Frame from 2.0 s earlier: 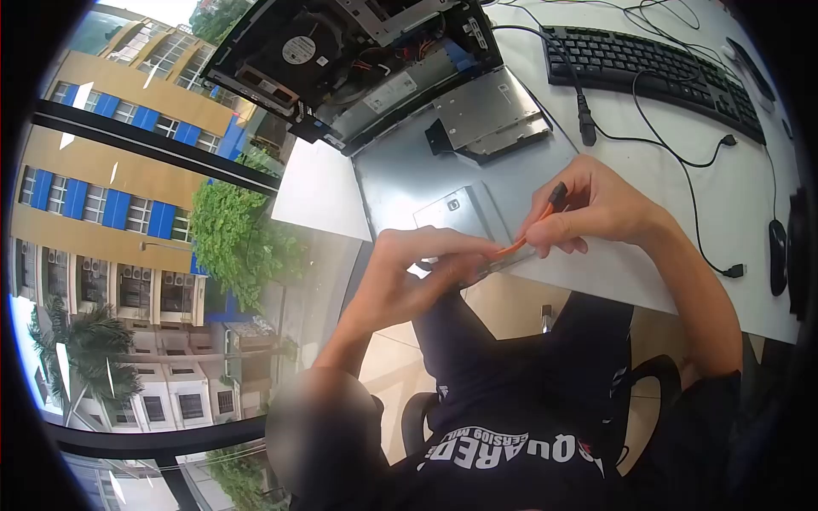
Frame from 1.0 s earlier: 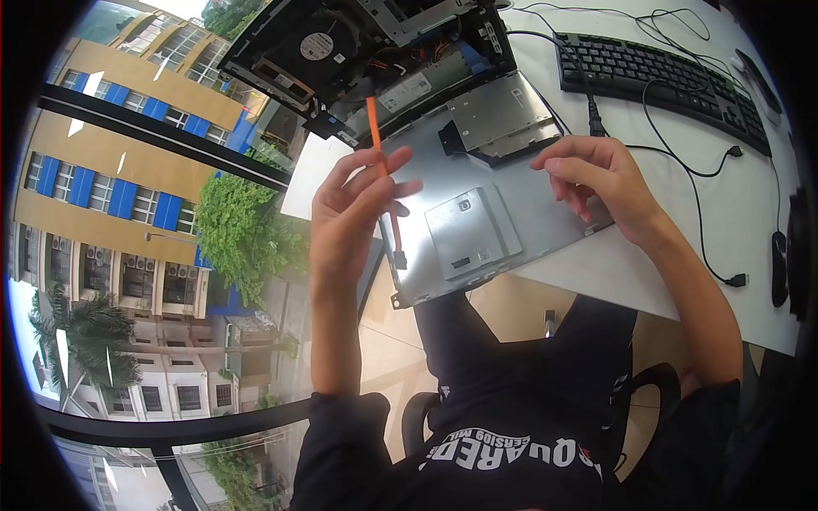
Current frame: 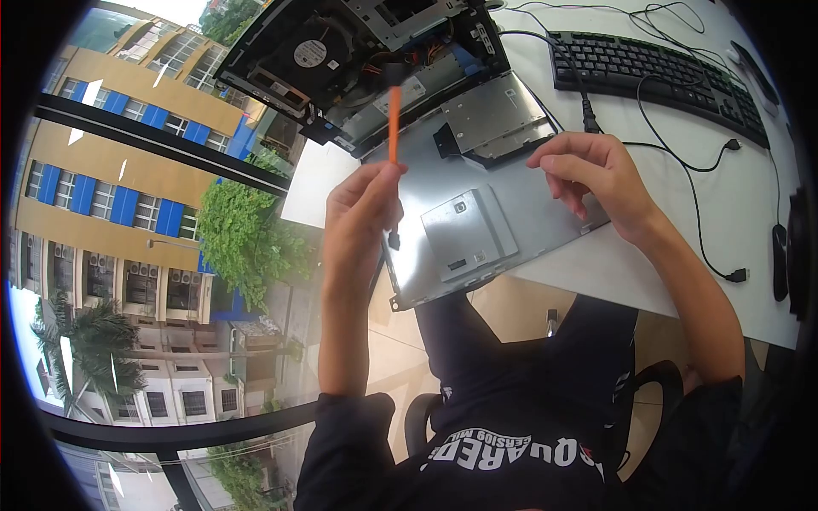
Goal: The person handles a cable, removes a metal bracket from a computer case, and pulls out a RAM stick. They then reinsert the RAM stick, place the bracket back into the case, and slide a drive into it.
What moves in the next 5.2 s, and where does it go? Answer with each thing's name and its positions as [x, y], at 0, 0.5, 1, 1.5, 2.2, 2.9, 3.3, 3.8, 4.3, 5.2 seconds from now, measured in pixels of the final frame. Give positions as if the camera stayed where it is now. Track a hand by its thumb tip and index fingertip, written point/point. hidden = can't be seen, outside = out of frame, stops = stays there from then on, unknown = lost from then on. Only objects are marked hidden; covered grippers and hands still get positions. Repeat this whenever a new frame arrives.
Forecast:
orange SATA cable: [392, 156] [416, 180] [405, 175] [407, 153] [511, 182] [464, 194] [464, 189] [463, 184] [461, 187] [432, 160]
left hand: [378, 173]/[399, 173] [409, 186]/[412, 161] [359, 149]/[394, 131] [363, 157]/[394, 145] [491, 205]/[493, 188] [459, 187]/[461, 169] [444, 172]/[447, 162] [431, 166]/[453, 166] [408, 160]/[466, 172] [420, 165]/[444, 163]

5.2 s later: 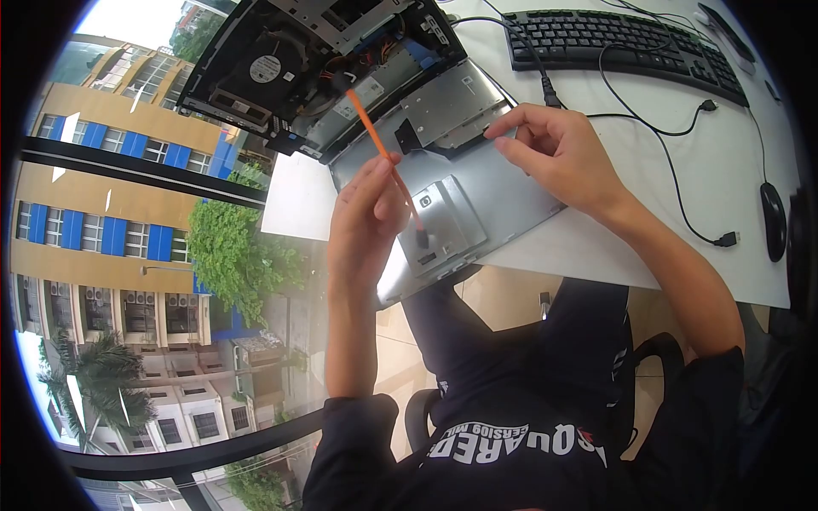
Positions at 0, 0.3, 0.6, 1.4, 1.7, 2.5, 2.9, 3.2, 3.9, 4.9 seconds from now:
orange SATA cable: [386, 158] [382, 163] [379, 162] [396, 144] [437, 155] [516, 110] [504, 107] [508, 115] [504, 106] [438, 135]
left hand: [374, 165]/[398, 160] [366, 167]/[374, 152] [353, 169]/[369, 148] [331, 173]/[370, 147] [393, 202]/[438, 169] [346, 168]/[359, 145] [299, 183]/[302, 173] [312, 182]/[312, 171] [310, 184]/[315, 175] [423, 139]/[432, 131]

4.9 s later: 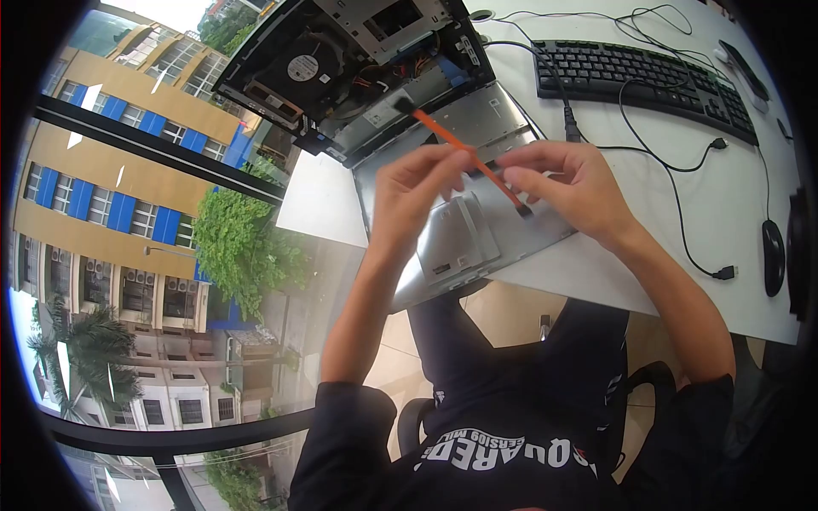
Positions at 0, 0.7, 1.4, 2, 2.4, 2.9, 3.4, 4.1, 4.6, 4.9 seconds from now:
orange SATA cable: [468, 153] [397, 163] [413, 173] [419, 170] stops
metal drive bracket with blue latch: [396, 23] [396, 23] [396, 23] [396, 23] [389, 14] [394, 14] [392, 9] [387, 5] [390, 7] [431, 56]
left hand: [452, 155]/[460, 148] [397, 154]/[398, 150] [408, 166]/[408, 161] [384, 84]/[381, 73] [364, 62]/[387, 43] [368, 53]/[382, 47] [424, 50]/[415, 30] [422, 51]/[409, 36] [421, 53]/[409, 30] [466, 103]/[453, 75]
right hand: [517, 177]/[503, 161] [530, 165]/[516, 160] [528, 169]/[515, 164] [529, 166]/[516, 164] [531, 164]/[517, 161] stops

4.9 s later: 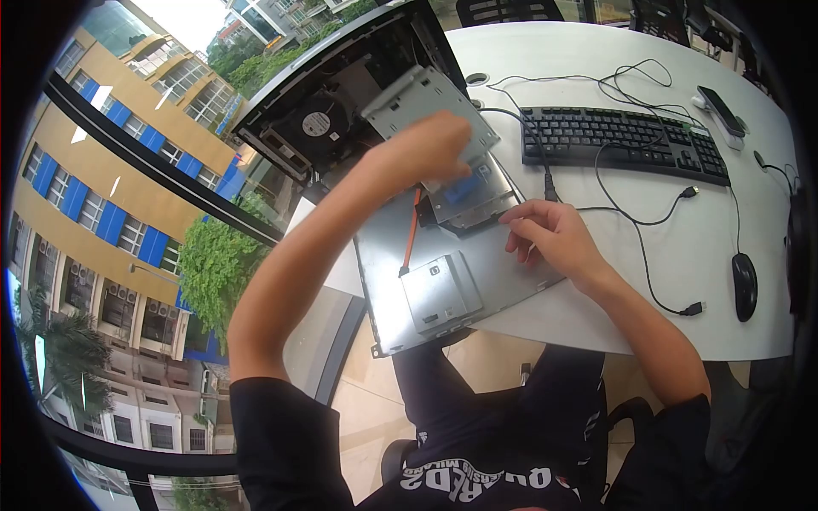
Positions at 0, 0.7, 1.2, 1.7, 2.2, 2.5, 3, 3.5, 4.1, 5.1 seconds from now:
metal drive bracket with blue latch: [432, 128] [322, 209] [376, 242] [430, 262] [445, 255] [446, 268] [396, 229] [378, 233] [357, 238] [432, 220]
left hand: [459, 172]/[449, 145] [366, 275]/[341, 232] [285, 272]/[319, 226] [343, 267]/[377, 241] [349, 252]/[392, 246] [371, 295]/[394, 261] [304, 269]/[327, 251] [302, 252]/[330, 235] [304, 303]/[302, 259] [447, 295]/[444, 231]
right hand: [515, 224]/[503, 224] [514, 227]/[503, 227] [514, 220]/[503, 221] [527, 192]/[492, 222] [510, 218]/[501, 231] [508, 225]/[498, 233] [514, 196]/[493, 212] [471, 187]/[461, 206] [523, 207]/[508, 211] [518, 221]/[506, 221]

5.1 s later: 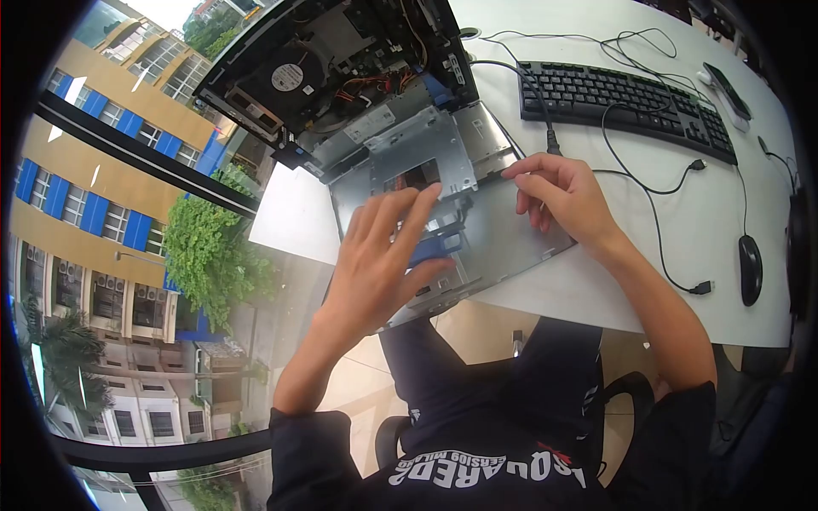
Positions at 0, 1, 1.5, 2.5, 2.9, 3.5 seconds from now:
orange SATA cable: [397, 202] [397, 202] [384, 239] [398, 246] [553, 132] [611, 117]
metal drive bracket with blue latch: [422, 179] [452, 190] [446, 211] [493, 225] [622, 140] [662, 134]
metal case side panel: [445, 224] [448, 217] [443, 245] [468, 254] [593, 177] [642, 153]
slim optical drive: [479, 143] [479, 143] [451, 173] [535, 151] [672, 119] hidden
left hand: [441, 265]/[438, 189] [351, 281]/[364, 279] [360, 326]/[370, 307] [373, 358]/[380, 323] [481, 224]/[500, 196] [584, 158]/[584, 159]
right hand: [522, 181]/[508, 180] [546, 169]/[546, 158] [600, 240]/[598, 223] [595, 222]/[578, 211] [722, 191]/[695, 188] [737, 160]/[714, 158]

